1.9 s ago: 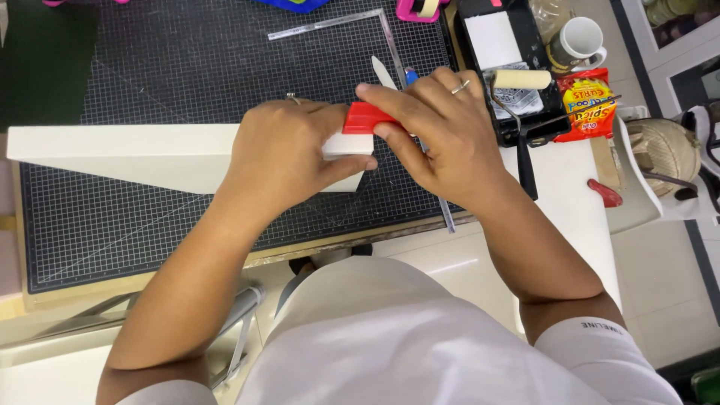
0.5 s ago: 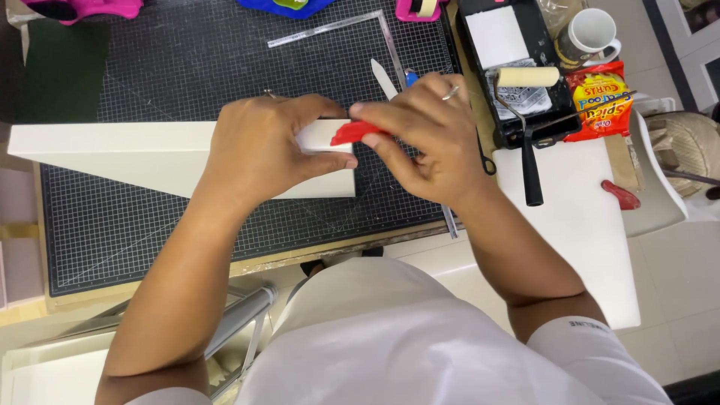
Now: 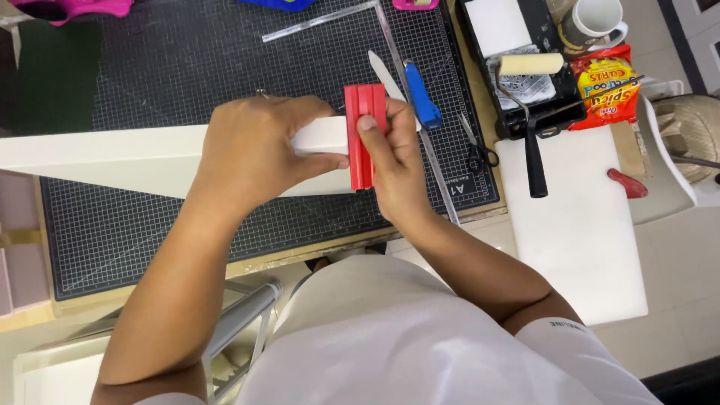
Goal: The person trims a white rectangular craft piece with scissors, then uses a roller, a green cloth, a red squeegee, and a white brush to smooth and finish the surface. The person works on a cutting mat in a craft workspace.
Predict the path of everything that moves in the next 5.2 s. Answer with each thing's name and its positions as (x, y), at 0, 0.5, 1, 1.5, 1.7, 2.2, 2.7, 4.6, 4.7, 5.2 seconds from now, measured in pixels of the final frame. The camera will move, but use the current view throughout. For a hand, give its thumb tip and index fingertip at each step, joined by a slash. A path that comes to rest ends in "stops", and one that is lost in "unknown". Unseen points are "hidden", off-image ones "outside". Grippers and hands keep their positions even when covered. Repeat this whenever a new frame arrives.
white rectangular box panel: (174, 158) (181, 153) (184, 157) (187, 158) (188, 156) (187, 155) (186, 153) (122, 189) (111, 200) (108, 175)
red squeegee: (366, 135) (358, 142) (357, 158) (359, 137) (362, 153) (359, 166) (356, 162) (331, 185) (325, 191) (299, 128)
left hand: (343, 157)/(324, 124) (338, 159)/(319, 125) (338, 161)/(317, 123) (340, 164)/(315, 124) (341, 165)/(317, 125) (338, 164)/(316, 128) (341, 162)/(316, 127) (247, 227)/(197, 126) (278, 213)/(249, 136) (285, 163)/(275, 127)
right hand: (369, 122)/(367, 112) (360, 133)/(362, 128) (359, 147)/(360, 141) (358, 127)/(359, 119) (359, 139)/(362, 131) (356, 156)/(361, 151) (356, 170)/(364, 166) (317, 150)/(308, 157) (309, 154)/(298, 159) (305, 128)/(296, 93)

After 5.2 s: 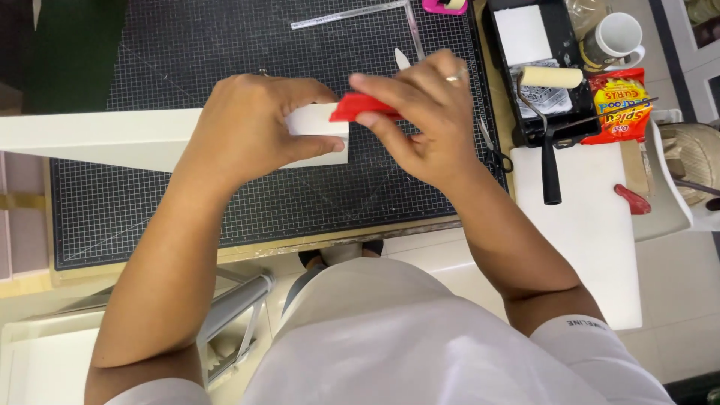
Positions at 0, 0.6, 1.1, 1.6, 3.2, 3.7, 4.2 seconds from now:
white rectangular box panel: (169, 136) (170, 123) (178, 102) (179, 99) (175, 113) (203, 131) (230, 149)
red squeegee: (362, 108) (369, 88) (361, 101) (360, 89) (354, 153) (359, 114) (437, 59)
left hand: (335, 143)/(330, 107) (343, 123)/(329, 83) (335, 108)/(327, 70) (331, 105)/(324, 67) (331, 109)/(324, 58) unknown
right hand: (365, 108)/(367, 73) (367, 93)/(367, 78) (369, 84)/(369, 86) (361, 76)/(365, 80) (355, 151)/(356, 147) (357, 110)/(353, 98) (456, 32)/(475, 36)

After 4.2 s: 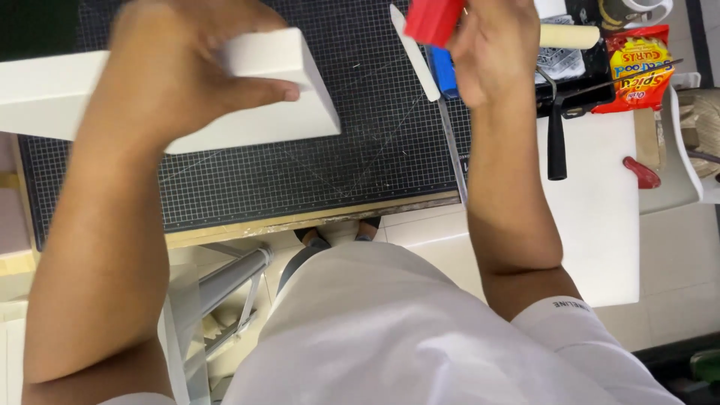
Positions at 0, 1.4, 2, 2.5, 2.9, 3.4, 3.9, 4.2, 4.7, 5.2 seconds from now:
white rectangular box panel: (191, 129) (199, 125) (217, 118) (220, 111) (221, 113) (222, 113) (223, 114) (221, 115) stops
red squeegee: (433, 18) (421, 115) (420, 87) (413, 111) (416, 98) (412, 88) (380, 135) (376, 124) (379, 137) (398, 115)
left hand: (295, 91)/(280, 34) (373, 144)/(371, 33) (372, 118)/(355, 71) (373, 114)/(358, 74) (371, 115)/(355, 73) (372, 114)/(357, 70) (368, 119)/(356, 76) (366, 120)/(351, 73) (365, 117)/(351, 72) (369, 115)/(355, 71)
right hand: outside (436, 71)/(401, 77) (426, 72)/(417, 55) (418, 99)/(410, 85) (422, 90)/(413, 68) (417, 83)/(412, 58) (381, 128)/(384, 118) (377, 134)/(383, 119) (381, 140)/(384, 125) (399, 117)/(395, 94)

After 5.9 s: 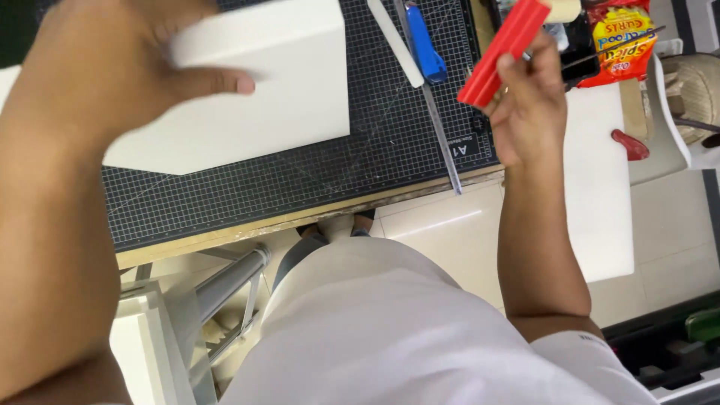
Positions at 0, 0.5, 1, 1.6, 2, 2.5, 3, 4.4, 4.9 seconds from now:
white rectangular box panel: (197, 113) (213, 90) (243, 114) (233, 102) (233, 104) (234, 101) (243, 103) (237, 104) (234, 102)
red squeegee: (504, 52) (439, 131) (350, 111) outside outside (306, 53) (398, 132) (360, 117) (363, 121)
left hand: (251, 85)/(216, 43) outside (268, 37)/(248, 5) (259, 35)/(239, 7) (260, 36)/(240, 8) (264, 37)/(242, 8) (267, 38)/(245, 13) (264, 38)/(241, 19) (264, 38)/(241, 19)
right hand: (502, 59)/(517, 40) (437, 132)/(446, 113) (375, 116)/(356, 102) outside outside (340, 51)/(306, 42) (390, 144)/(398, 132) (351, 122)/(366, 110) (353, 127)/(368, 114)

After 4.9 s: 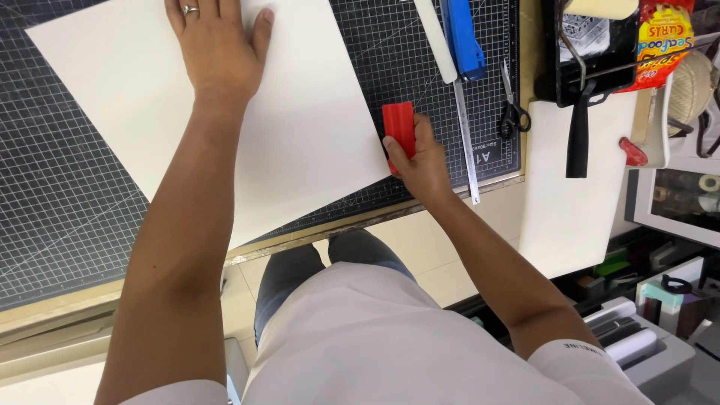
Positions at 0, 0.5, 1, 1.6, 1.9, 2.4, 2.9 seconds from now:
red squeegee: (398, 133) (391, 112) (395, 123) (390, 116) (385, 101) (365, 37) (355, 5)
right hand: (387, 142)/(401, 122) (378, 120)/(393, 102) (381, 128)/(397, 111) (378, 123)/(392, 107) (374, 109)/(387, 94) (352, 45)/(367, 30) (340, 12)/outside

